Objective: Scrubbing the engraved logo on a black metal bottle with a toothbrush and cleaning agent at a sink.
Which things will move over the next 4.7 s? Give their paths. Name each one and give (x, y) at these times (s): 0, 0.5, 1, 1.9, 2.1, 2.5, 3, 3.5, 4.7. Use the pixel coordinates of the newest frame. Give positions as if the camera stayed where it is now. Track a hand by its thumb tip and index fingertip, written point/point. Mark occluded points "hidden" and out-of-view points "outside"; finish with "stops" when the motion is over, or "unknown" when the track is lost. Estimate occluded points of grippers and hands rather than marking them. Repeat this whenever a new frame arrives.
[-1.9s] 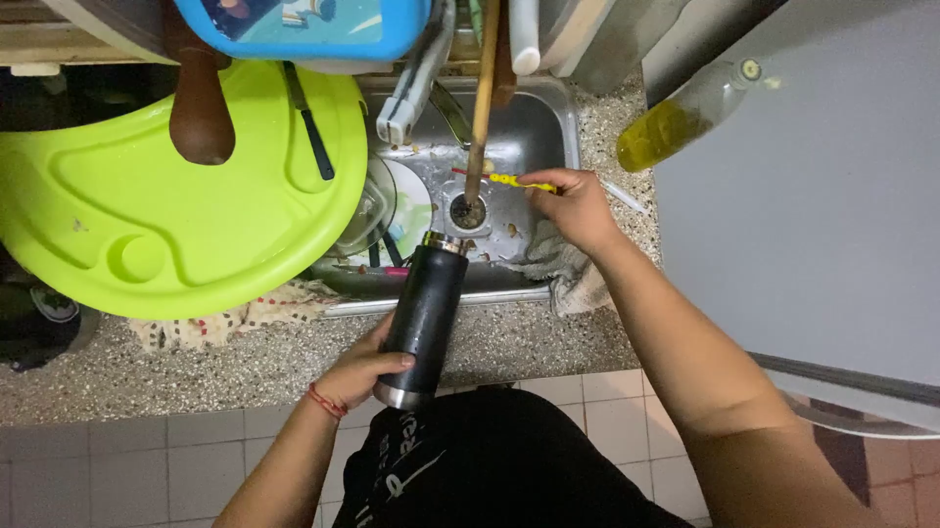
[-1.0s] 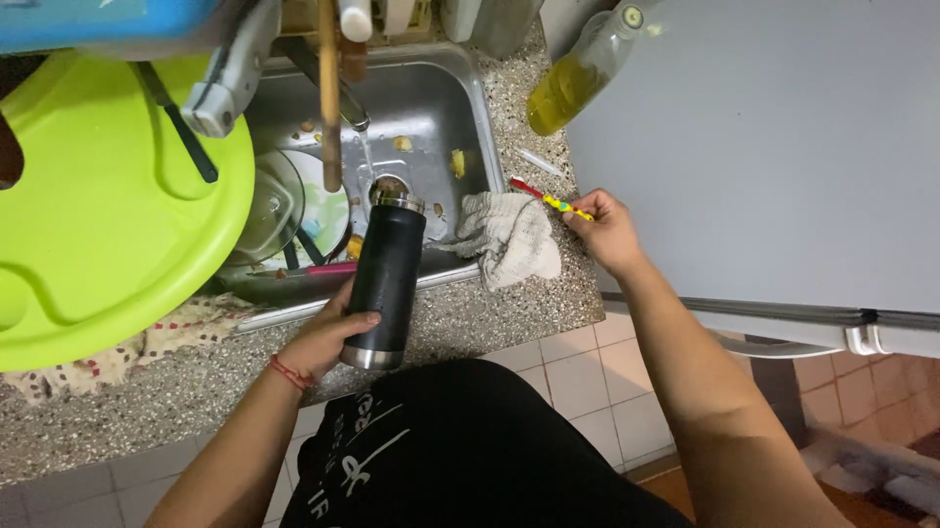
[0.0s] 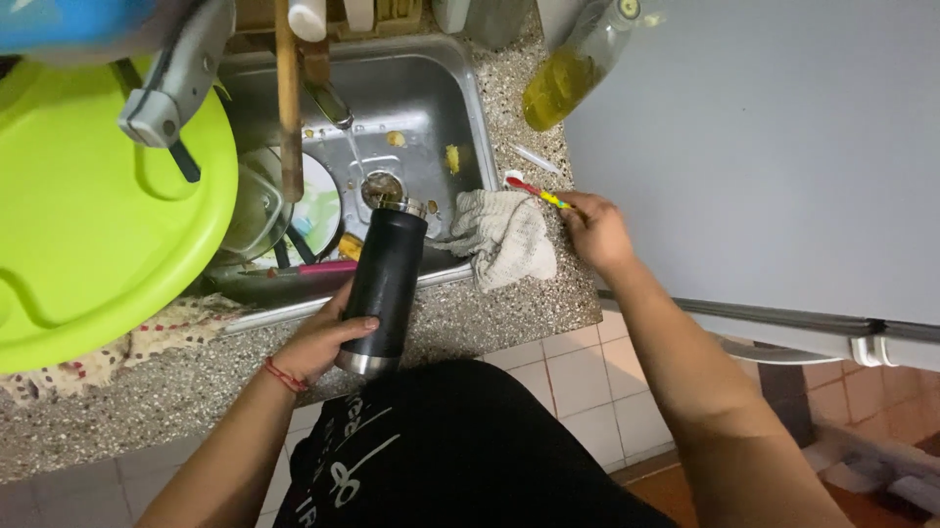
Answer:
black metal bottle: (383, 287) (385, 283) (387, 283) (393, 272) (397, 262) (418, 253) (421, 249) (427, 242) (418, 231)
red and yellow toothbrush: (548, 198) (551, 192) (549, 186) (547, 186) (511, 237) (468, 258) (496, 272) (500, 258) (472, 281)
left hand: (383, 330)/(378, 272) (384, 330)/(383, 273) (389, 327)/(384, 269) (400, 320)/(389, 255) (404, 319)/(396, 247) (436, 342)/(406, 213) (451, 348)/(402, 206) (448, 345)/(407, 200) (435, 334)/(400, 181)
right hand: (564, 212)/(554, 198) (569, 210)/(560, 196) (565, 202)/(558, 189) (562, 201)/(558, 185) (529, 254)/(519, 235) (491, 272)/(474, 251) (515, 288)/(503, 265) (519, 278)/(507, 251) (495, 295)/(480, 274)

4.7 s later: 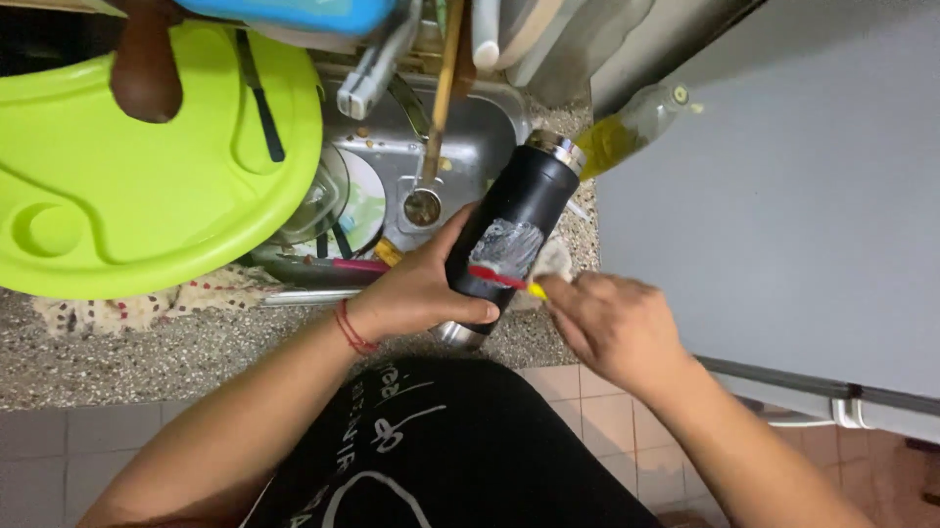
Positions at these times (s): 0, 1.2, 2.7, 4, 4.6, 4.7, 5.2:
black metal bottle: (511, 235) (520, 250) (532, 243) (537, 242) (527, 248) (534, 243) (529, 233)
red and yellow toothbrush: (535, 289) (604, 282) (569, 315) (633, 282) (637, 282) (588, 320) (623, 283)
left hand: (518, 318)/(496, 194) (495, 354)/(495, 222) (499, 343)/(496, 201) (507, 354)/(493, 196) (495, 354)/(509, 212) (506, 363)/(502, 204) (520, 358)/(490, 186)
right hand: (553, 304)/(542, 284) (617, 296)/(603, 271) (575, 329)/(569, 305) (637, 300)/(633, 274) (639, 301)/(637, 277) (594, 336)/(588, 314) (632, 303)/(630, 277)

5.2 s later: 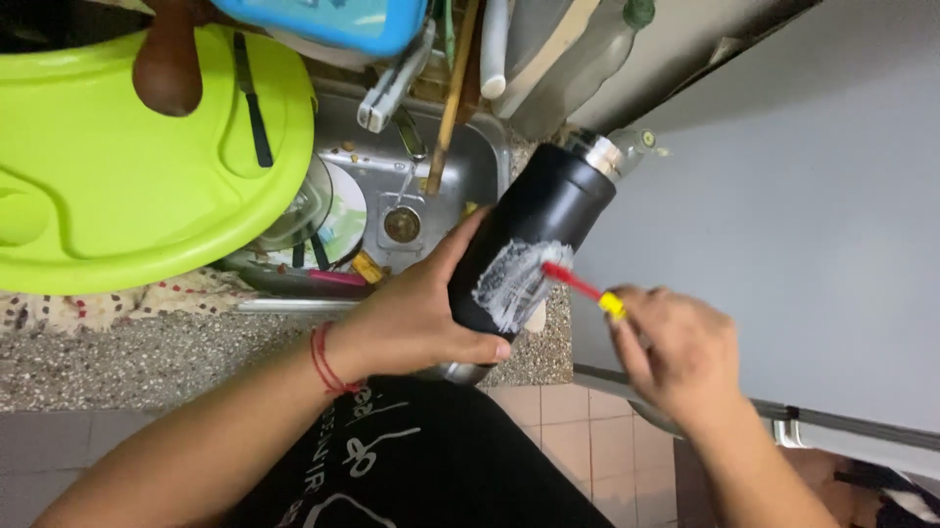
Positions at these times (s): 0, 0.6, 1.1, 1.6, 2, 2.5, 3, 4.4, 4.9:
black metal bottle: (530, 251) (532, 253) (535, 256) (538, 257) (533, 254) (531, 258) (541, 270) (539, 254) (543, 267)
red and yellow toothbrush: (607, 302) (613, 290) (545, 325) (599, 301) (596, 294) (589, 298) (577, 351) (604, 282) (574, 328)
left hand: (520, 364)/(493, 206) (508, 350)/(500, 204) (515, 357)/(503, 205) (509, 358)/(507, 218) (511, 353)/(508, 212) (507, 353)/(495, 212) (496, 353)/(538, 237) (517, 348)/(498, 206) (521, 369)/(523, 233)
right hand: (614, 321)/(613, 297) (622, 304)/(620, 289) (558, 345)/(555, 322) (611, 319)/(605, 300) (613, 316)/(609, 284) (606, 314)/(601, 286) (582, 364)/(584, 342) (617, 301)/(613, 277) (589, 347)/(582, 325)

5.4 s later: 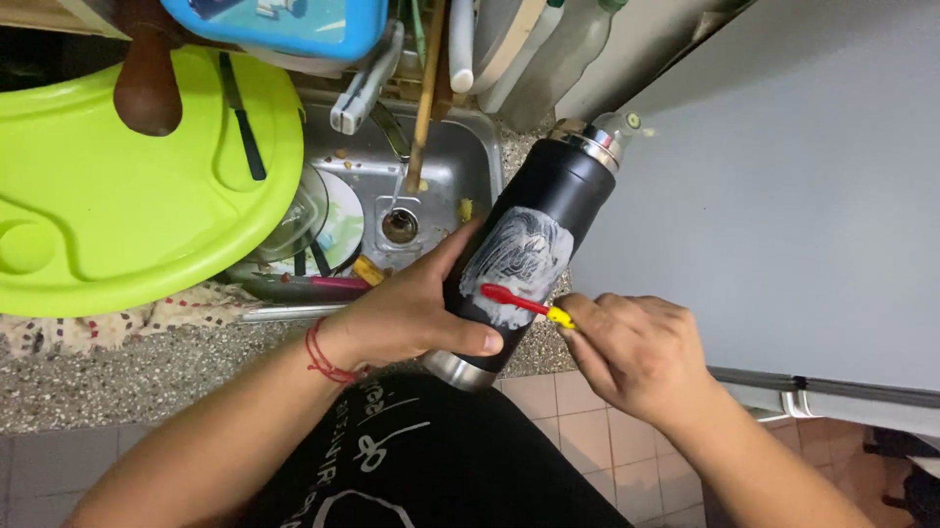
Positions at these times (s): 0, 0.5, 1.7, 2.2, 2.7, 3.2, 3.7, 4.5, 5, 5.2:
black metal bottle: (527, 252) (518, 246) (424, 196) (406, 183) (407, 185) (411, 202) (504, 187) (642, 152) (635, 156) (640, 164)
red and yellow toothbrush: (557, 314) (558, 319) (602, 326) (599, 356) (587, 357) (582, 360) (587, 345) (590, 365) (620, 364) (677, 358)
left hand: (511, 361)/(496, 217) (489, 338)/(501, 211) (425, 238)/(413, 201) (412, 223)/(379, 176) (406, 228)/(392, 183) (407, 244)/(402, 204) (486, 256)/(480, 172) (615, 248)/(620, 142) (598, 257)/(610, 143) (591, 278)/(604, 142)
right hand: (568, 329)/(560, 307) (567, 334)/(564, 310) (605, 344)/(600, 331) (601, 373)/(597, 356) (589, 374)/(590, 356) (582, 375)/(584, 359) (585, 355)/(578, 353) (584, 376)/(574, 379) (616, 376)/(607, 369) (672, 362)/(666, 342)

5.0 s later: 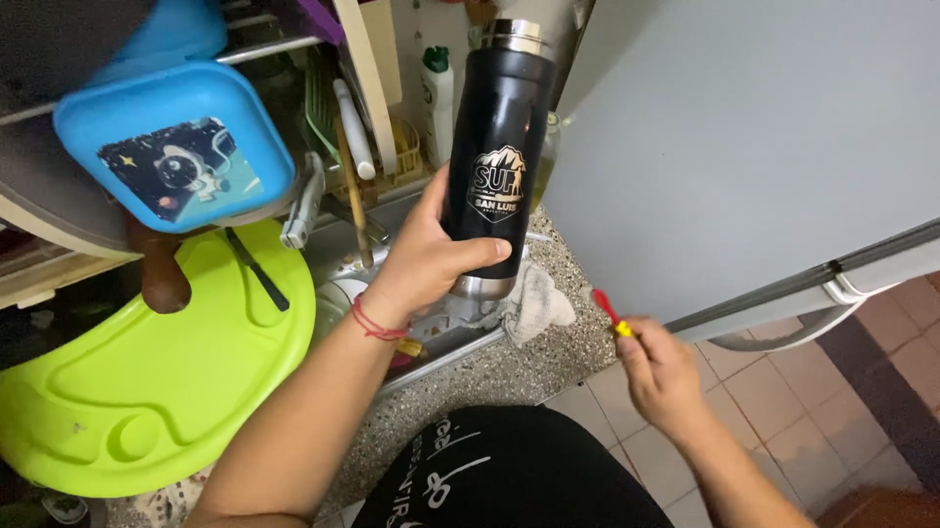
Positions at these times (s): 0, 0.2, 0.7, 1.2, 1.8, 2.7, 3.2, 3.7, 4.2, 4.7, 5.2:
black metal bottle: (496, 158) (497, 163) (490, 173) (494, 179) (491, 181) (499, 171) (497, 170) (493, 173) (501, 215) (501, 217) (454, 285)
red and yellow toothbrush: (621, 327) (642, 298) (607, 255) (586, 214) (589, 231) (593, 212) (587, 202) (542, 243) (560, 286) (604, 213) (568, 287)
left hand: (505, 247)/(482, 157) (503, 266)/(470, 160) (491, 274)/(472, 165) (491, 280)/(481, 173) (498, 283)/(458, 167) (505, 278)/(449, 160) (500, 281)/(447, 165) (498, 283)/(446, 167) (471, 323)/(496, 212) (481, 328)/(487, 207) (480, 349)/(436, 276)
right hand: (621, 339)/(613, 337) (638, 303)/(627, 289) (612, 264)/(594, 244) (592, 222)/(587, 221) (594, 236)/(598, 227) (600, 224)/(612, 215) (591, 209)/(616, 224) (586, 250)/(568, 250) (588, 275)/(569, 293) (612, 220)/(620, 219) (568, 290)/(562, 284)

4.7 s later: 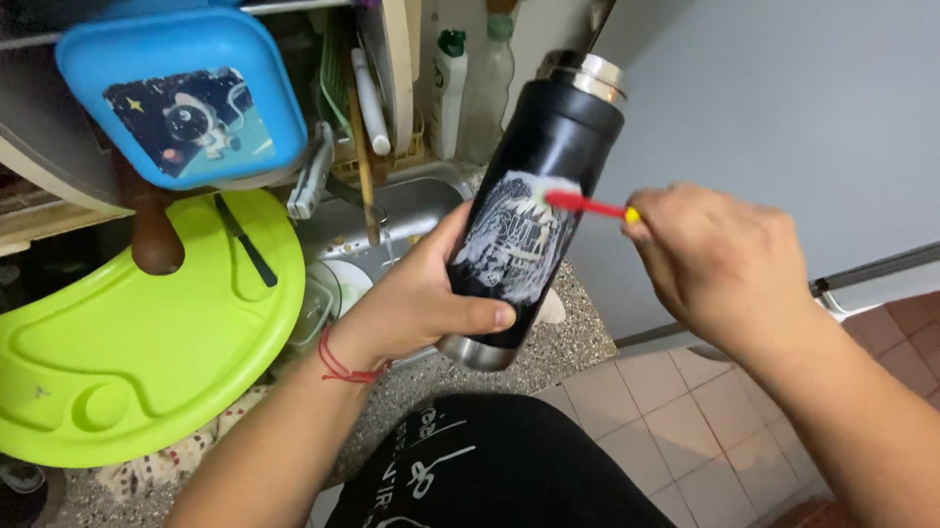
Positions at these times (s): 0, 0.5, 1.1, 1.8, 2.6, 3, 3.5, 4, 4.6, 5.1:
black metal bottle: (532, 208) (460, 277) (449, 317) (478, 281) (493, 279) (498, 294) (477, 301) (482, 289) (475, 292) (475, 282)
red and yellow toothbrush: (629, 214) (564, 290) (570, 296) (570, 296) (570, 296) (570, 296) (570, 296) (596, 269) (564, 307) (552, 273)
yellow dish soap bottle: hidden (541, 165) (541, 165) (619, 193) (604, 248) (581, 170) (542, 169) stops
left hand: (509, 317)/(511, 199) (484, 344)/(441, 268) (473, 362)/(416, 311) (491, 325)/(469, 284) (496, 335)/(493, 282) (528, 348)/(480, 290) (509, 374)/(455, 303) (501, 373)/(453, 287) (489, 390)/(455, 284) (502, 382)/(446, 268)
right hand: (637, 223)/(642, 223) (564, 293)/(558, 287) (537, 206)/(572, 172) (637, 186)/(578, 194) (658, 275)/(601, 232) (567, 194)/(592, 149) (546, 204)/(582, 164) (606, 287)/(595, 277) (600, 320)/(581, 305) (571, 283)/(568, 271)

